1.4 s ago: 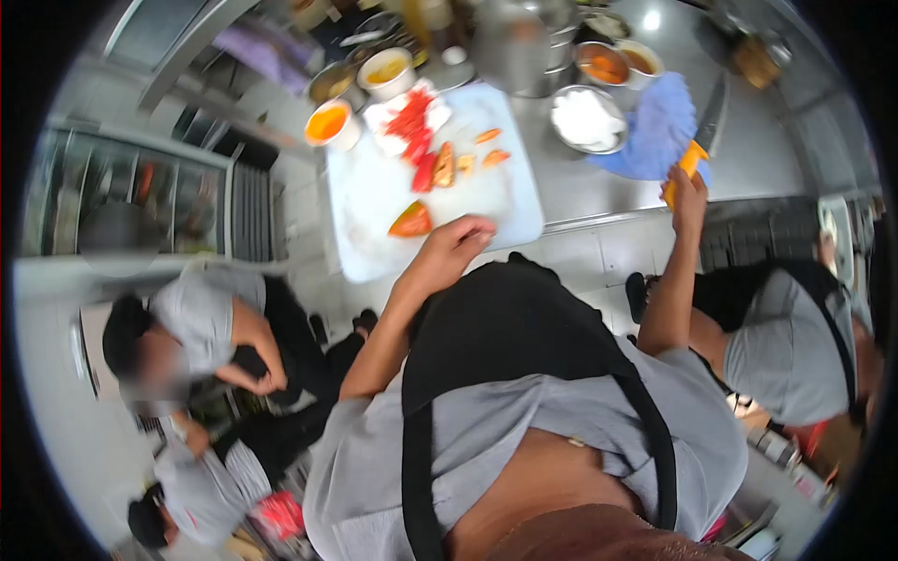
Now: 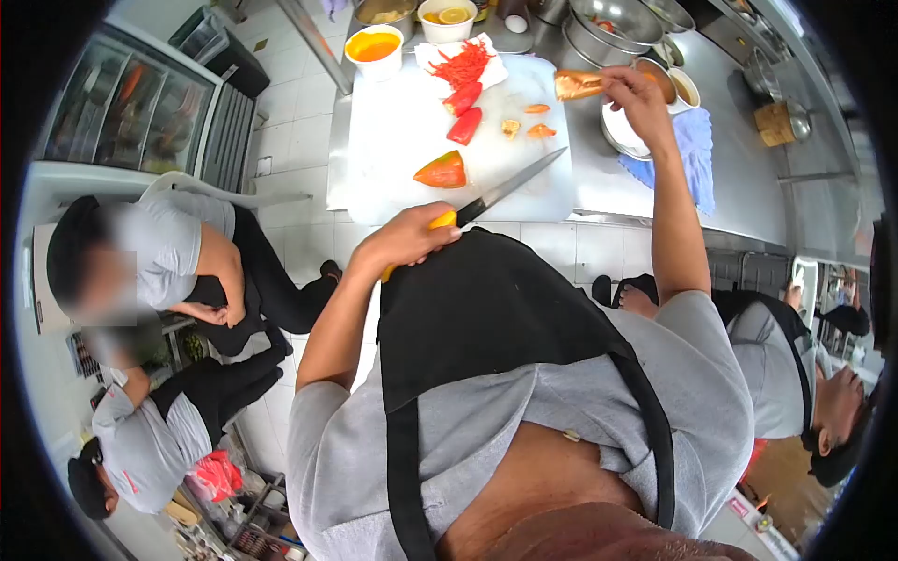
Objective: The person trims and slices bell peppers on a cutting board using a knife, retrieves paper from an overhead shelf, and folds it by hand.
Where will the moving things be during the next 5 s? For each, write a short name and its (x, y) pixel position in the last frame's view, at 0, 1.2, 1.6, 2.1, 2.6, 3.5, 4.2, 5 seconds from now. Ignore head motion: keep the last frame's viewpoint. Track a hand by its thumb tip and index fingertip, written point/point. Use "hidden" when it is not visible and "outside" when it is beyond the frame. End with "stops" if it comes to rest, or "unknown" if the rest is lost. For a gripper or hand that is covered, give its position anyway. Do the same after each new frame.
yellow-handled chef's knife: (484, 203) (484, 186) (484, 185) (473, 179) (486, 216) (515, 216) (527, 208) (481, 263)
orange-red bell pepper piece: (578, 86) (546, 126) (544, 125) (541, 144) (537, 151) (543, 156) (544, 158) (532, 163)
left hand: (459, 233)/(455, 225) (456, 229)/(458, 194) (458, 225)/(454, 196) (454, 212)/(452, 186) (468, 236)/(468, 221) (510, 238)/(499, 219) (520, 234)/(517, 222) (480, 297)/(464, 272)
right hand: (604, 80)/(597, 75) (556, 113)/(562, 113) (558, 113)/(565, 116) (556, 147)/(558, 154) (549, 153)/(553, 152) (552, 165)/(550, 159) (552, 167)/(550, 158) (527, 146)/(521, 132)

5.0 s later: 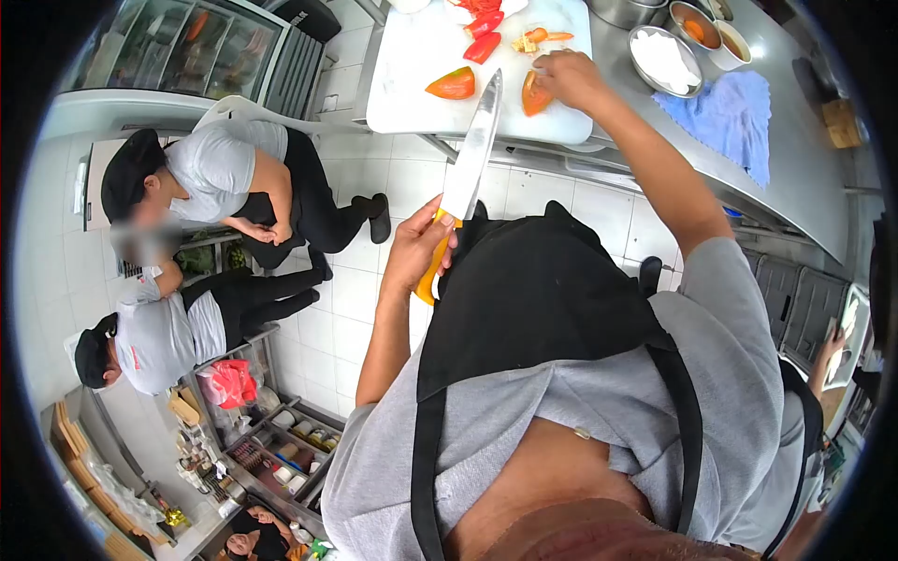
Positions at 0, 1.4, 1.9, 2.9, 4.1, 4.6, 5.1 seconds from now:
yellow-handled chef's knife: (462, 185) (495, 155) (503, 151) (520, 172) (379, 173) (401, 128) (419, 118)
orange-red bell pepper piece: (535, 93) (526, 86) (522, 86) (529, 90) (431, 82) stops
red bell pepper piece: (481, 48) (481, 48) (481, 48) (481, 48) (480, 53) (546, 69) (528, 66)
left hand: (451, 218)/(447, 193) (483, 175)/(486, 159) (492, 167)/(495, 153) (508, 188)/(511, 169) (356, 209)/(364, 188) (381, 167)/(384, 148) (389, 162)/(394, 137)
right hand: (539, 79)/(535, 67) (542, 108)/(553, 81) (541, 110)/(552, 83) (543, 106)/(546, 84) (495, 52)/(475, 40) (538, 54)/(542, 64) (532, 47)/(539, 46)

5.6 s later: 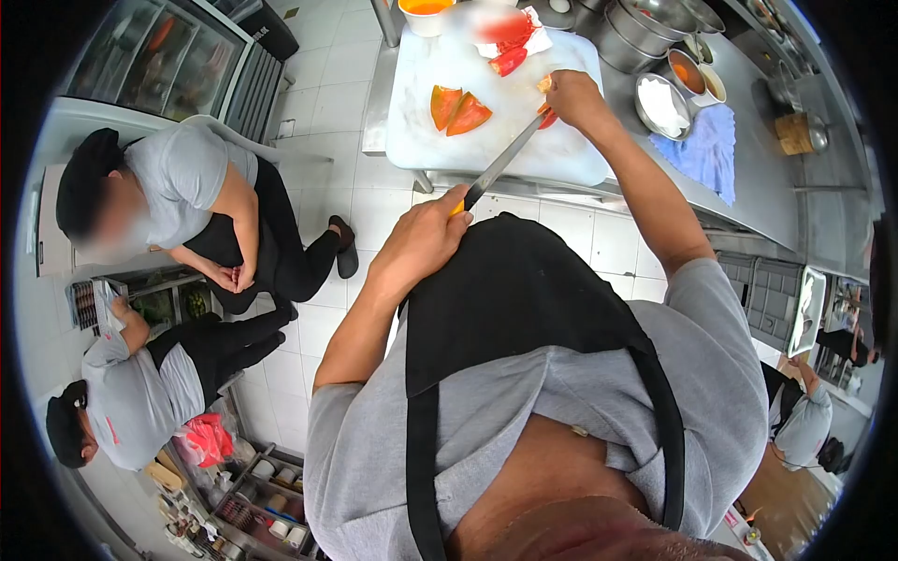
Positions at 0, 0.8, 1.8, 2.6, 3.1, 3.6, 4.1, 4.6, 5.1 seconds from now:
yellow-handled chef's knife: (490, 175) (478, 184) (478, 177) (475, 182) (507, 161) (520, 226) (523, 210) (534, 209) (543, 195)
red bell pepper piece: (547, 115) (549, 120) (550, 124) (546, 124) (558, 133) (540, 136) (546, 139) (544, 140) (539, 139)
left hand: (470, 216)/(465, 188) (456, 229)/(456, 207) (455, 216)/(449, 190) (461, 215)/(456, 189) (498, 189)/(486, 163) (515, 255)/(508, 234) (520, 236)/(509, 219) (534, 233)/(522, 216) (542, 217)/(533, 201)
right hand: (553, 93)/(555, 91) (552, 95)/(551, 87) (568, 119)/(573, 122) (561, 127)/(565, 127) (572, 131)/(574, 131) (552, 129)/(551, 126) (558, 143)/(552, 135) stops

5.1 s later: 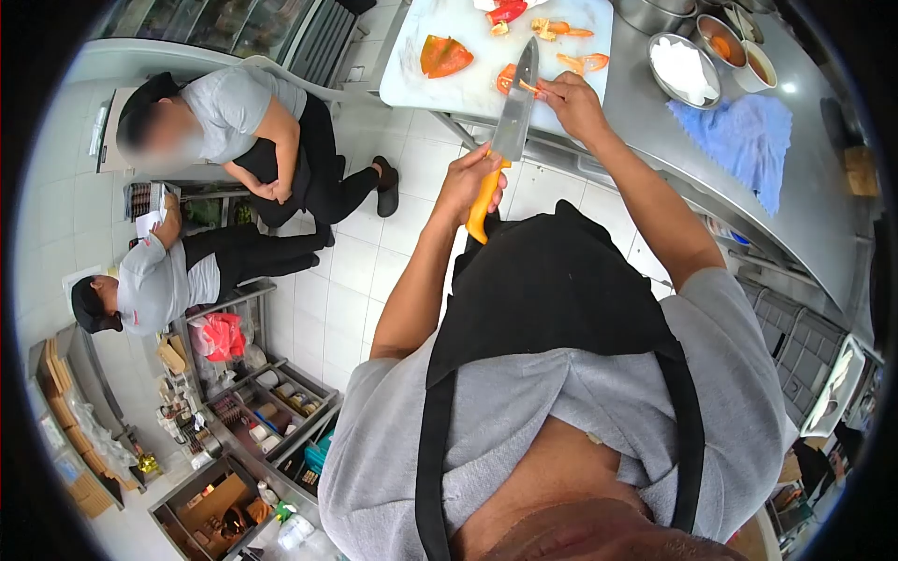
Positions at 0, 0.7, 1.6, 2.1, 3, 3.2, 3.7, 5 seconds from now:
yellow-handled chef's knife: (509, 137) (505, 170) (446, 171) (472, 169) (489, 151) (494, 147) (502, 143) (397, 135)
red bell pepper piece: (514, 83) (519, 78) (512, 85) (511, 82) (506, 85) (504, 85) (504, 87) (490, 77)
left hand: (499, 157)/(503, 145) (491, 196)/(493, 177) (444, 201)/(439, 178) (464, 197)/(464, 177) (480, 173)/(484, 162) (484, 170)/(485, 158) (498, 160)/(494, 146) (396, 167)/(398, 146)
right hand: (543, 96)/(538, 85) (540, 86)/(538, 76) (512, 76)/(505, 69) (520, 82)/(529, 68) (527, 92)/(525, 68) (527, 94)/(526, 67) (525, 98)/(524, 69) (502, 70)/(509, 69)

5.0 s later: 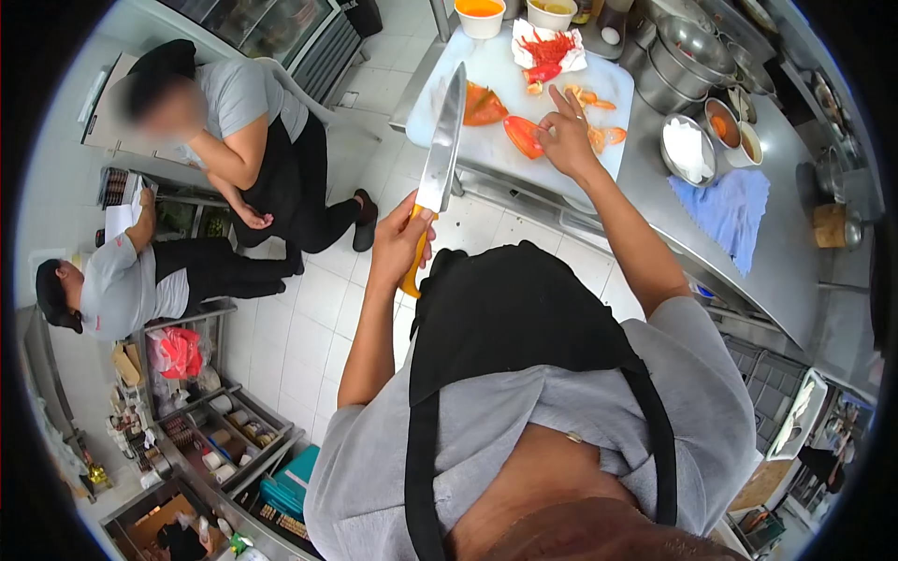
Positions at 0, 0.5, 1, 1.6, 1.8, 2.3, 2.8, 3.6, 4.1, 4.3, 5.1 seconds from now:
yellow-handled chef's knife: (435, 180) (379, 161) (405, 152) (429, 138) (435, 146) (473, 157) (466, 129) (471, 136) (472, 143) (478, 144) (484, 171)
red bell pepper piece: (523, 136) (491, 106) stops
red bell pepper piece: (543, 73) (536, 75) (540, 84) (546, 89) (586, 119) (580, 127) (570, 120) (568, 123) stops
left hand: (431, 213)/(431, 191) (372, 189)/(374, 172) (399, 184)/(398, 165) (418, 171)/(419, 152) (423, 177)/(423, 157) (435, 188)/(445, 164) (430, 155)/(444, 132) (437, 160)/(446, 140) (438, 165)/(449, 146) (439, 167)/(450, 148) (451, 201)/(458, 177)
right hand: (536, 131)/(542, 131) (540, 80)/(531, 63) (548, 92)/(543, 73) (547, 97)/(551, 77) (581, 101)/(585, 107) (581, 111)/(586, 118) (565, 100)/(571, 102) (567, 102)/(570, 109) (573, 110)/(576, 115) (574, 110)/(580, 120) (578, 110)/(582, 122)

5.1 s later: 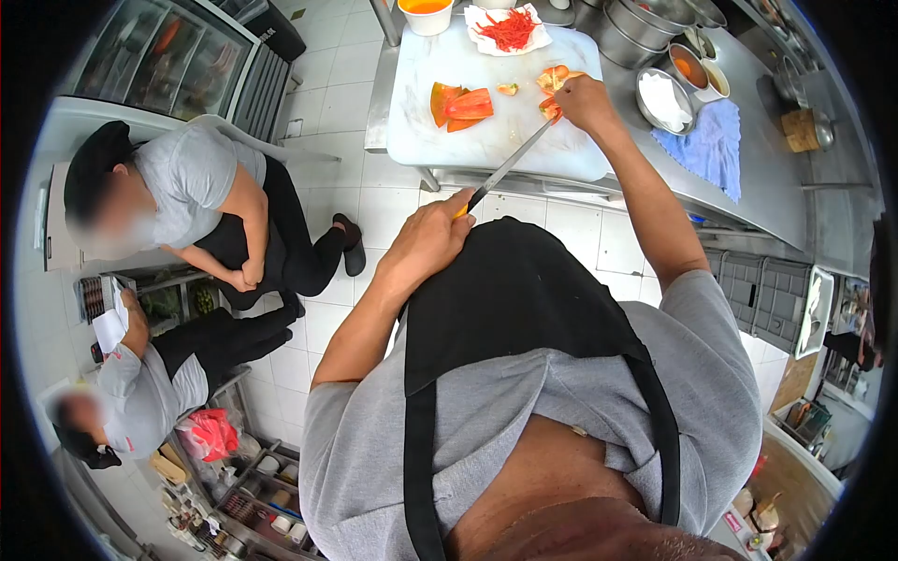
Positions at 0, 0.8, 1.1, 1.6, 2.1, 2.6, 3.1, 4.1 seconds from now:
yellow-handled chef's knife: (494, 180) (485, 177) (479, 170) (471, 165) (466, 197) (479, 188) (494, 191) (508, 201)
red bell pepper piece: (551, 109) (558, 108) (556, 108) (556, 108) (539, 130) (539, 134) (534, 131) (533, 124)
left hand: (471, 220)/(467, 192) (462, 219)/(459, 191) (457, 208)/(456, 182) (456, 201)/(449, 178) (452, 213)/(457, 201) (464, 202)/(465, 190) (481, 209)/(484, 200) (499, 219)/(502, 215)
right hand: (560, 91)/(565, 100) (574, 100)/(573, 103) (571, 99)/(574, 103) (568, 108)/(569, 110) (549, 135)/(553, 131) (547, 145)/(552, 137) stops

